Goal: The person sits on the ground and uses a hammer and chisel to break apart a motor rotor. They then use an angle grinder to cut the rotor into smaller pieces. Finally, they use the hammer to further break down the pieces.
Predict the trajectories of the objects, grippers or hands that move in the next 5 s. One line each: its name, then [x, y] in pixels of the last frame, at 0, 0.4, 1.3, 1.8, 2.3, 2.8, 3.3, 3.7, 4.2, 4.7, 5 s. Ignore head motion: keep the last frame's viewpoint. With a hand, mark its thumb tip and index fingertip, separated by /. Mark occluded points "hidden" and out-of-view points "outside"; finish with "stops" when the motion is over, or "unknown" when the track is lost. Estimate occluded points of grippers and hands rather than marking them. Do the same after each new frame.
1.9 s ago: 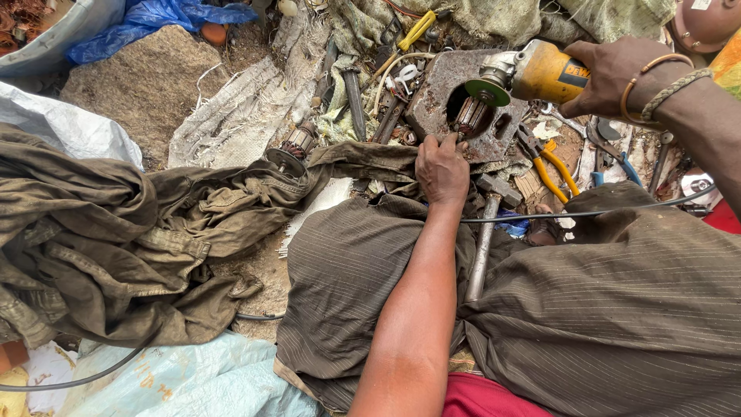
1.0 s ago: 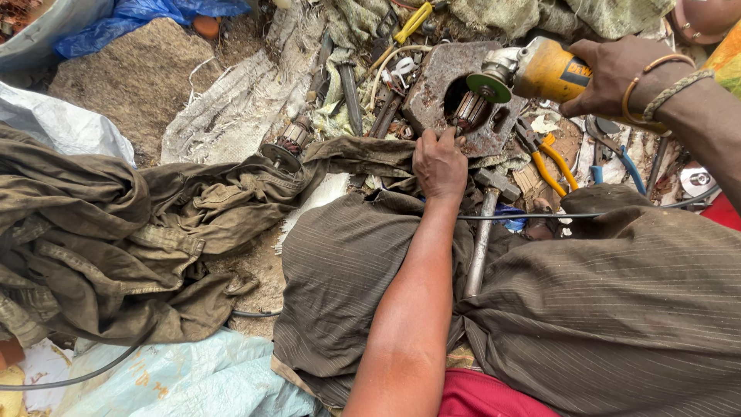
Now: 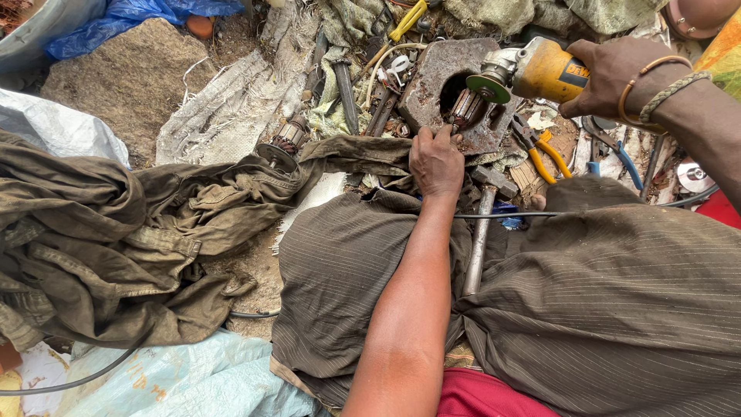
yellow angle grinder: [555, 70] [549, 66] [576, 65] [568, 68] [558, 66] [559, 64] [554, 60] [554, 63] [557, 66] [550, 65] [556, 68]
left hand: [458, 135]/[449, 129] [453, 137]/[447, 128] [466, 133]/[448, 112] [468, 122]/[446, 112] stops
right hand: [561, 117]/[579, 54] [557, 113]/[573, 48] [575, 114]/[602, 53] [571, 115]/[589, 49] [564, 113]/[579, 44] [568, 112]/[579, 40] [570, 105]/[578, 38] [567, 107]/[576, 40] [569, 111]/[579, 46] [561, 111]/[572, 46] [566, 113]/[580, 50]

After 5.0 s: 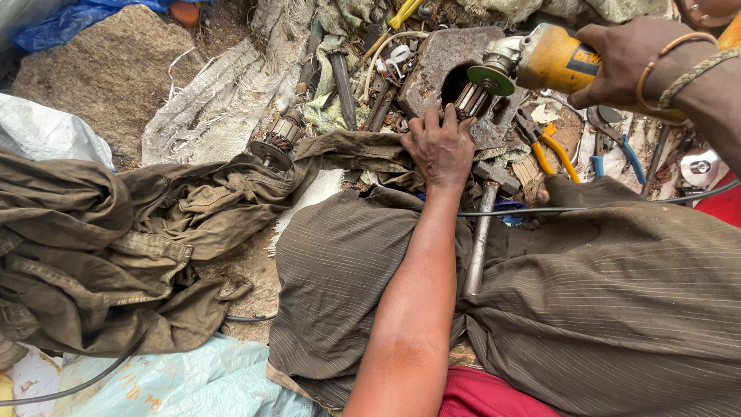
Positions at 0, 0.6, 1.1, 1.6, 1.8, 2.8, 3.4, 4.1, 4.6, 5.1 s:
yellow angle grinder: [563, 58] [563, 58] [563, 61] [583, 63] [579, 62] [568, 56] [561, 56] stops
right hand: [572, 107]/[588, 40] [572, 106]/[587, 42] [574, 107]/[590, 44] [586, 111]/[604, 37] [584, 109]/[598, 34] [576, 105]/[589, 30] [571, 105]/[583, 30] [573, 110]/[583, 36] stops

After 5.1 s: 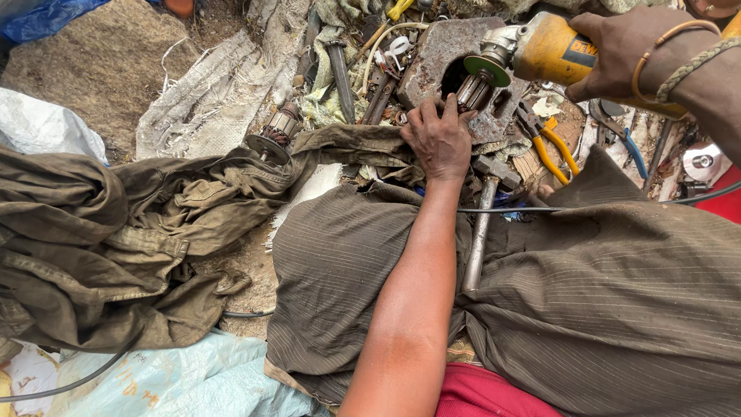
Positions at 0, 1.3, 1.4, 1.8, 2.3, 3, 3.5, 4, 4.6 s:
yellow angle grinder: [562, 49] [582, 63] [595, 61] [582, 58] [577, 56] [573, 54] [565, 52] stops
right hand: [573, 100]/[583, 27] [590, 109]/[602, 39] [596, 109]/[616, 37] [588, 106]/[602, 31] [582, 107]/[598, 28] [581, 104]/[596, 29] [572, 103]/[586, 30] stops

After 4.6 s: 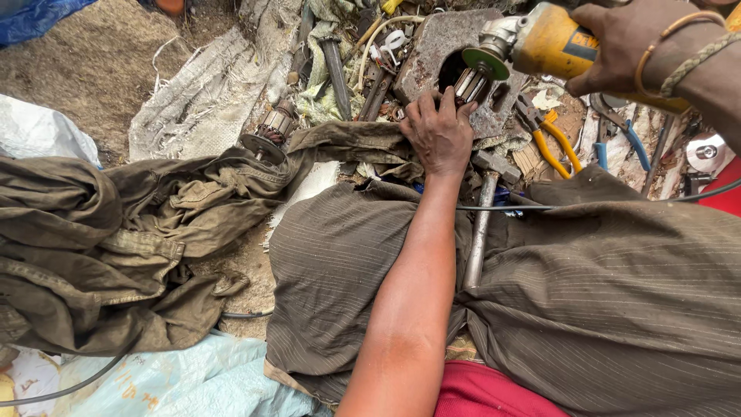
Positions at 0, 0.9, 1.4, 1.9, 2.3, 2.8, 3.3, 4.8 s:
yellow angle grinder: [563, 43] [566, 46] [567, 45] [580, 46] [575, 46] [575, 48] [567, 45] [569, 52]
right hand: [571, 95]/[584, 17] [577, 98]/[595, 29] [576, 97]/[594, 28] [587, 98]/[611, 32] [583, 97]/[602, 22] [584, 100]/[602, 23] [576, 98]/[595, 24] [578, 103]/[593, 27]

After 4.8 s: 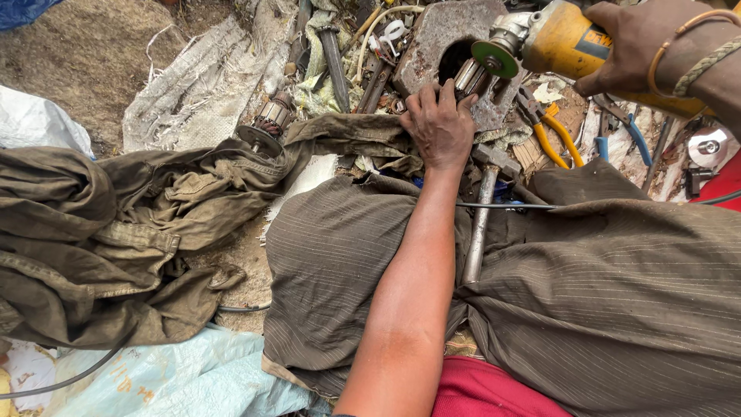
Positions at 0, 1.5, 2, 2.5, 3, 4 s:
yellow angle grinder: [573, 42] [573, 42] [565, 35] [571, 41] [563, 37] [592, 39]
right hand: [581, 95]/[598, 16] [583, 95]/[602, 20] [573, 91]/[592, 21] [579, 92]/[601, 21] [568, 90]/[590, 11] [594, 92]/[623, 21]

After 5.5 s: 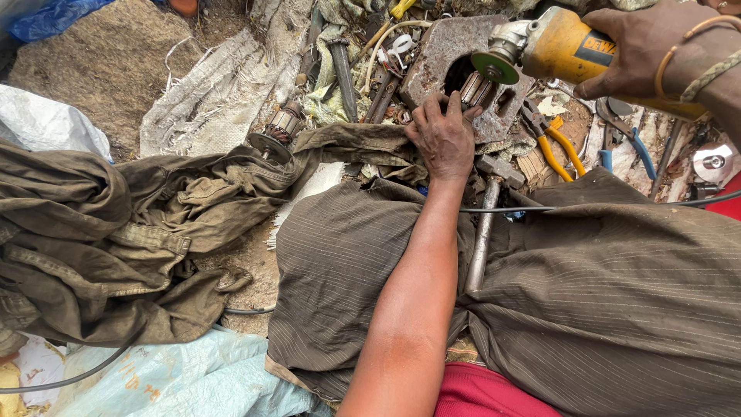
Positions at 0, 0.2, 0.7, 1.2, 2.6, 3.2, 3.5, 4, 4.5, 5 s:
yellow angle grinder: [574, 47] [577, 49] [572, 49] [566, 50] [577, 55] [570, 52] [559, 48] [586, 57] [586, 56] [578, 52]
left hand: [460, 115]/[455, 94] [460, 115]/[456, 95] [464, 112]/[455, 96] [463, 113]/[456, 97] [463, 113]/[456, 97] [478, 109]/[457, 97] [478, 113]/[458, 98] [479, 108]/[452, 88] [472, 106]/[455, 93] [470, 108]/[455, 94]
right hand: [583, 99]/[601, 27] [585, 98]/[603, 29] [583, 99]/[600, 27] [576, 101]/[595, 26] [587, 105]/[603, 33] [576, 102]/[598, 33] [567, 99]/[587, 24] [593, 107]/[615, 44] [592, 109]/[614, 36] [586, 104]/[607, 28]

